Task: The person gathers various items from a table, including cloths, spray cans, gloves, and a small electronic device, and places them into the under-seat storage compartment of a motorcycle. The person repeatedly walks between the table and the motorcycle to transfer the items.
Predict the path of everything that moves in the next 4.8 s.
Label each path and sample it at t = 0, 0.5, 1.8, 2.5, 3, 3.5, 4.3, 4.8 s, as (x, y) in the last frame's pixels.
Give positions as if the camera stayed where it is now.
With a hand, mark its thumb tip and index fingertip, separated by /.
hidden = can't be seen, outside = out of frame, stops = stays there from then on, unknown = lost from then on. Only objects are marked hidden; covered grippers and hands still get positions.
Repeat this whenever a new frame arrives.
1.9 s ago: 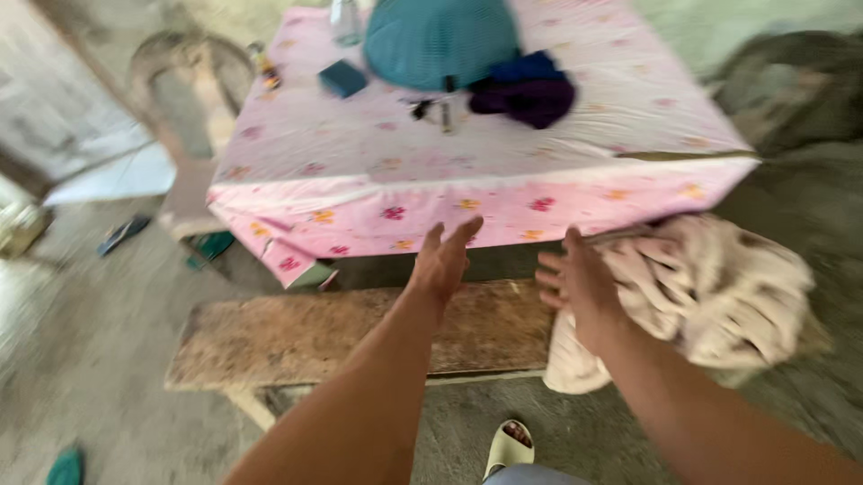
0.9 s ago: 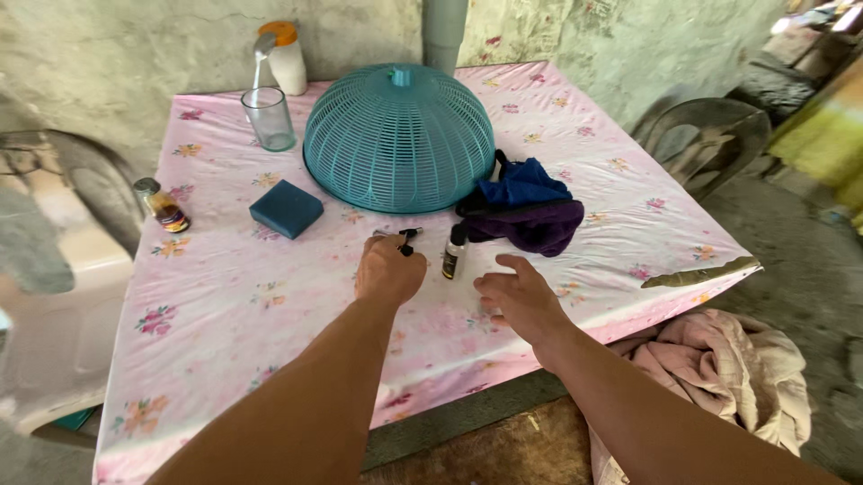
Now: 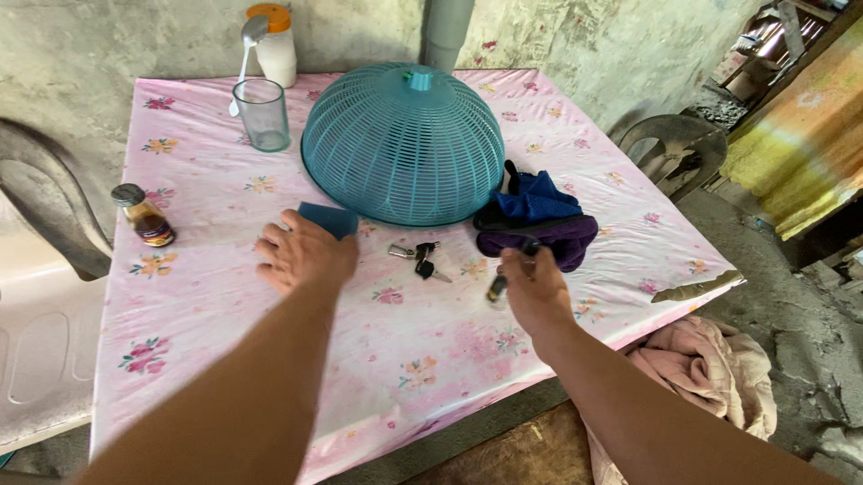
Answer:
blue-gray sponge block: (326, 221) (493, 265) outside hidden hidden hidden hidden hidden
small spray bottle with black and gold label: (511, 271) (571, 249) outside hidden hidden hidden hidden hidden
purple and gray cloth: (550, 240) (530, 243) outside hidden hidden hidden hidden hidden
left hand: (349, 238)/(291, 221) (519, 281)/(450, 251) outside unknown
right hand: (507, 253)/(517, 261) (550, 252)/(569, 205) outside unknown

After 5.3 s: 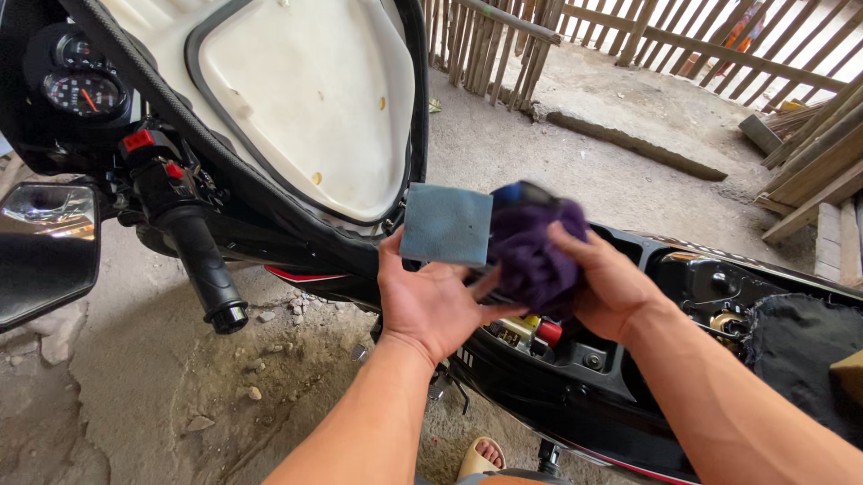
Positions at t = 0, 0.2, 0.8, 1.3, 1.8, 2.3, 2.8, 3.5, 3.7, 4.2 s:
blue-gray sponge block: (446, 225) (422, 219) (414, 222) (445, 226) (451, 236) (443, 242) (447, 261) stops
purple and gray cloth: (535, 253) (588, 215) (540, 270) (539, 273) (538, 273) (536, 273) (540, 268) (501, 246) (466, 198) (471, 223)
blue cloth: (512, 195) (556, 166) (563, 223) (564, 218) (565, 217) (563, 217) (564, 231) (565, 251) (643, 206) (560, 258)
left hand: (398, 227)/(478, 212) (383, 224)/(441, 212) (398, 218)/(416, 228) (445, 232)/(427, 243) (452, 250)/(439, 247) (453, 277)/(445, 265) (525, 257)/(532, 260) (481, 194)/(511, 211) (428, 133)/(472, 147) (454, 153)/(485, 173)
right hand: (561, 229)/(542, 225) (620, 193)/(580, 201) (525, 271)/(549, 242) (532, 277)/(555, 246) (538, 275)/(555, 245) (535, 274)/(553, 246) (543, 220)/(556, 216) (569, 244)/(564, 239) (641, 196)/(655, 183) (528, 289)/(544, 259)

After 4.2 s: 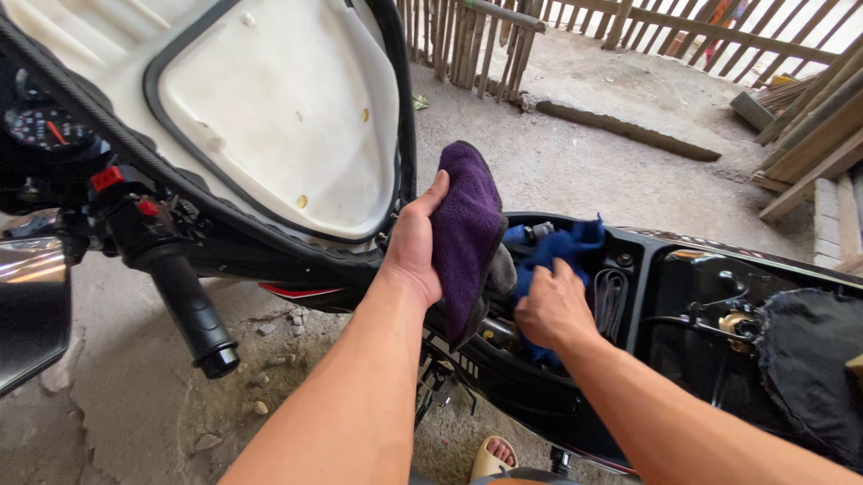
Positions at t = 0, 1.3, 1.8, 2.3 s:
purple and gray cloth: (468, 240) (457, 302) (379, 437) outside
blue cloth: (561, 263) (556, 281) (558, 299) (558, 299)
left hand: (445, 167)/(479, 186) (445, 248)/(458, 246) (308, 336)/(370, 345) outside
right hand: (530, 297)/(545, 263) (550, 334)/(544, 258) (391, 417)/(379, 394) outside

